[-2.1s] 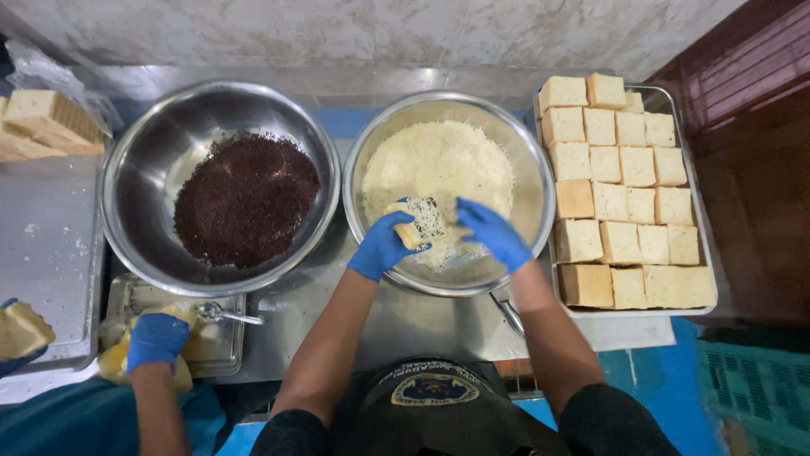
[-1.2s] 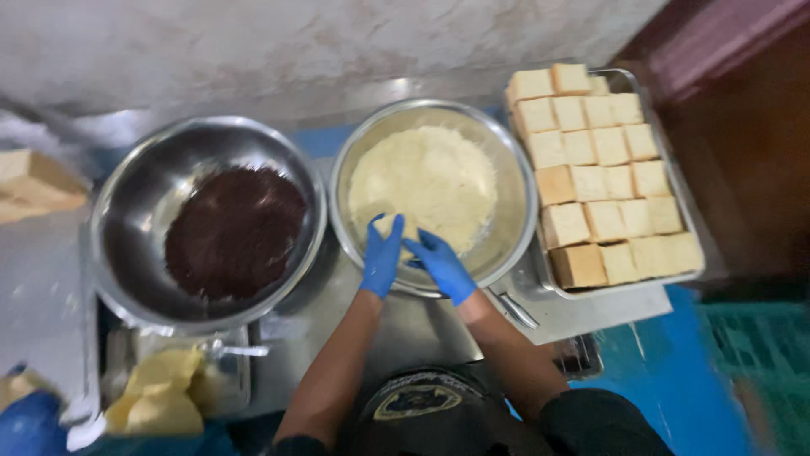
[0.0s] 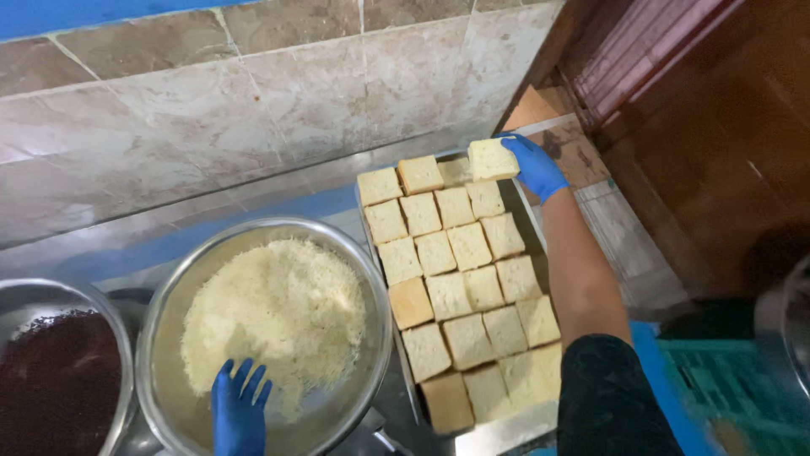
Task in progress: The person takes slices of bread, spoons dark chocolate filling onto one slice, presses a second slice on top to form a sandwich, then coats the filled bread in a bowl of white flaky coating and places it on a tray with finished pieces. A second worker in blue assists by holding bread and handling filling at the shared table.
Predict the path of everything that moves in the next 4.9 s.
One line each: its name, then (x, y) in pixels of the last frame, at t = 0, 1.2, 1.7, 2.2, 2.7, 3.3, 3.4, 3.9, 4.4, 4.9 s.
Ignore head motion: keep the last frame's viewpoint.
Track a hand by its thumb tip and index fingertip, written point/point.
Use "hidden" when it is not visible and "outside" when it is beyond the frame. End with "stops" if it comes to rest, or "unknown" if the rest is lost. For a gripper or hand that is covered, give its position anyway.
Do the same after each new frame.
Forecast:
filled white bread sandwich: (492, 158) (455, 164) hidden hidden hidden hidden hidden hidden hidden hidden
left hand: (223, 378)/(230, 362) (188, 412)/(193, 385) outside outside outside outside outside outside outside outside
right hand: (503, 140)/(493, 138) (442, 163)/(448, 158) (283, 322)/(283, 305) outside outside outside outside (67, 446)/(67, 427) outside outside

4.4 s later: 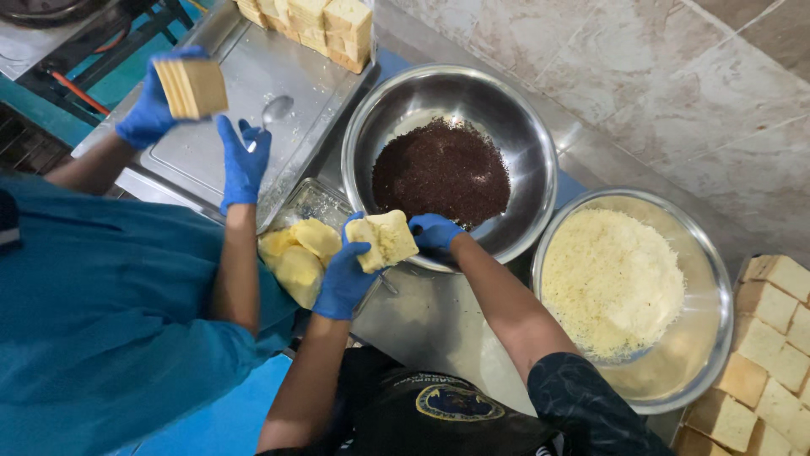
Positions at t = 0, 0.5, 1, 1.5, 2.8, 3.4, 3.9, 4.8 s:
filled white bread sandwich: (381, 239) (407, 227) (434, 217) (427, 212) (421, 202) (428, 207) stops
left hand: (361, 249)/(362, 214) (393, 228)/(387, 201) (421, 214)/(415, 190) (413, 207)/(410, 185) (409, 198)/(403, 177) (414, 200)/(411, 180) (410, 197)/(405, 179) (412, 201)/(413, 184)
right hand: (401, 242)/(400, 235) (439, 225)/(430, 221) (443, 202)/(435, 195) (443, 200)/(431, 193) (447, 197)/(438, 191) (445, 191)/(434, 191) (447, 202)/(436, 199) (449, 202)/(432, 198)

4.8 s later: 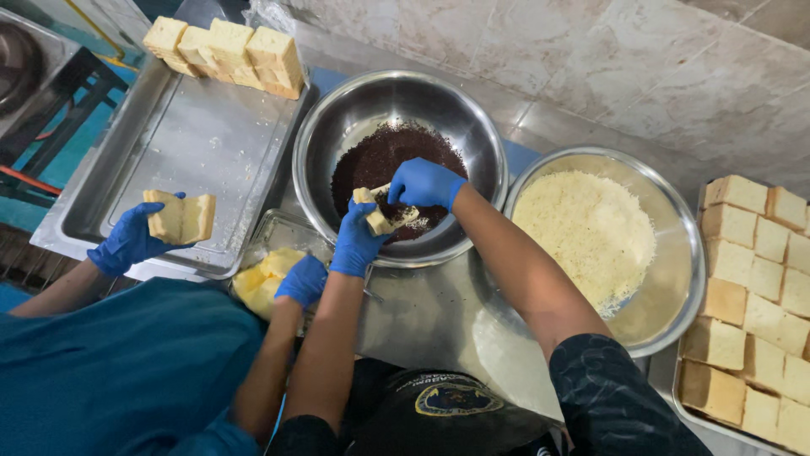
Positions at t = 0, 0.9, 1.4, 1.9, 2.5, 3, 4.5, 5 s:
filled white bread sandwich: (386, 209) (414, 229) (470, 256) (525, 271) (569, 266) (568, 264) (575, 264) (563, 261)
left hand: (370, 207)/(369, 190) (397, 232)/(400, 205) (455, 258)/(459, 230) (512, 269)/(512, 239) (561, 257)/(557, 240) (564, 257)/(559, 235) (569, 257)/(567, 237) (551, 257)/(551, 232)
right hand: (406, 199)/(390, 199) (588, 300)/(594, 294) (558, 306)/(559, 289) (543, 315)/(538, 303) (597, 271)/(592, 258) (595, 265)/(587, 254) (600, 256)/(590, 243) (618, 273)/(614, 254)

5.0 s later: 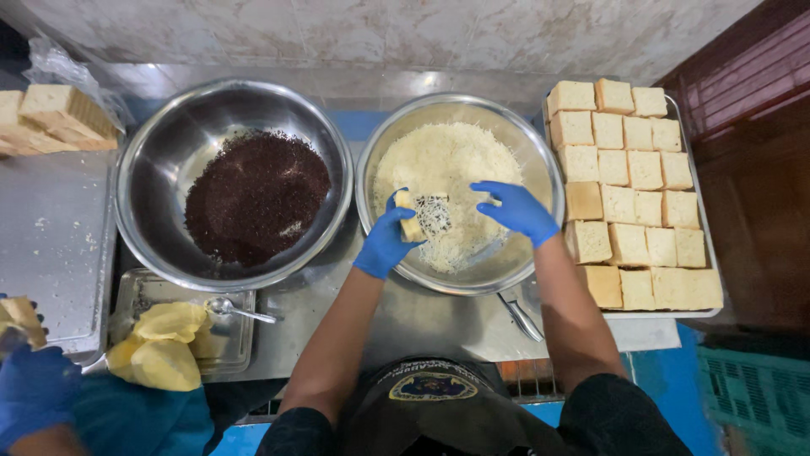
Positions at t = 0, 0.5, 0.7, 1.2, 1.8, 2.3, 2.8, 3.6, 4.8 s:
filled white bread sandwich: (424, 215) (439, 232) (441, 236) (463, 237) (573, 253) (651, 221) (672, 182) (639, 112) (459, 141)
left hand: (409, 216)/(407, 191) (422, 221)/(421, 199) (429, 218)/(422, 201) (448, 227)/(424, 214) (520, 239)/(511, 223) (470, 224)/(465, 206) (362, 248)/(370, 241) (263, 278)/(278, 258) (211, 313)/(222, 285)
right hand: (475, 208)/(468, 191) (458, 230)/(448, 223) (454, 233)/(447, 226) (462, 246)/(463, 228) (547, 268)/(542, 249) (647, 248)/(632, 236) (669, 204)/(661, 195) (622, 114)/(628, 120) (229, 276)/(218, 263)

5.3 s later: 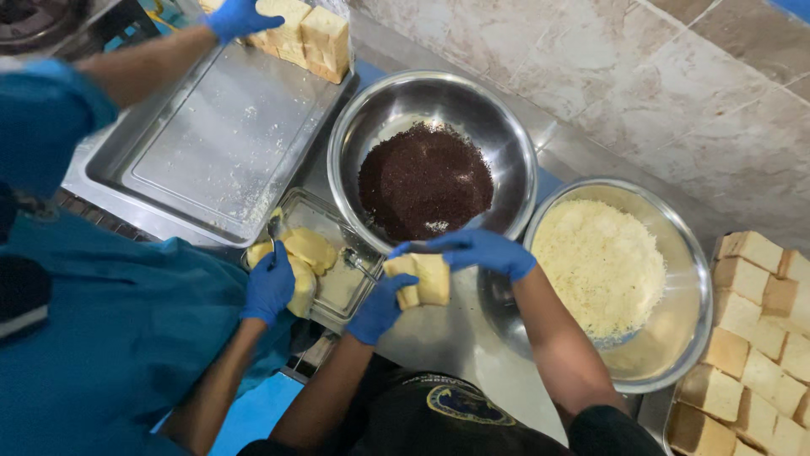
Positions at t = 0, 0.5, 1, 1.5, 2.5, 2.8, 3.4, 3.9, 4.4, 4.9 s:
filled white bread sandwich: (419, 280) (356, 241) (384, 218) (414, 212) (409, 208) (410, 210) (388, 195) (396, 200) stops
left hand: (410, 281)/(410, 244) (346, 247)/(334, 214) (379, 219)/(365, 193) (409, 204)/(394, 184) (402, 195)/(392, 181) (403, 196)/(392, 179) (380, 187)/(367, 170) (394, 186)/(385, 178) stops
right hand: (446, 255)/(431, 241) (389, 236)/(386, 222) (414, 230)/(405, 230) (426, 190)/(420, 187) (430, 201)/(420, 198) (425, 185)/(414, 178) (380, 237)/(375, 227) (429, 197)/(422, 192) (417, 183)/(410, 177) (423, 205)/(410, 199)

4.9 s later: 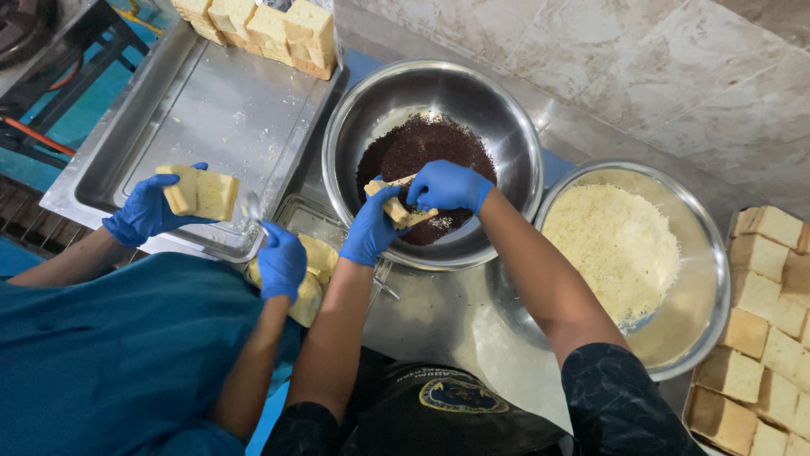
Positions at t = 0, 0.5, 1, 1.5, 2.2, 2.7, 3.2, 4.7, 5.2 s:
filled white bread sandwich: (401, 201) (404, 202) (401, 211) (467, 251) (528, 289) (569, 295) (591, 287) (597, 285) (598, 286)
left hand: (394, 188)/(389, 179) (396, 190)/(381, 175) (392, 202)/(384, 181) (460, 246)/(458, 221) (525, 285)/(517, 256) (570, 287)/(561, 258) (597, 274)/(588, 257) (603, 273)/(590, 249) (604, 275)/(591, 251)
right hand: (425, 207)/(411, 201) (427, 203)/(415, 198) (461, 184)/(453, 161) (616, 323)/(622, 312) (565, 326)/(553, 306) (596, 326)/(585, 316) (619, 301)/(613, 287) (632, 294)/(624, 282) (632, 295)/(625, 286)

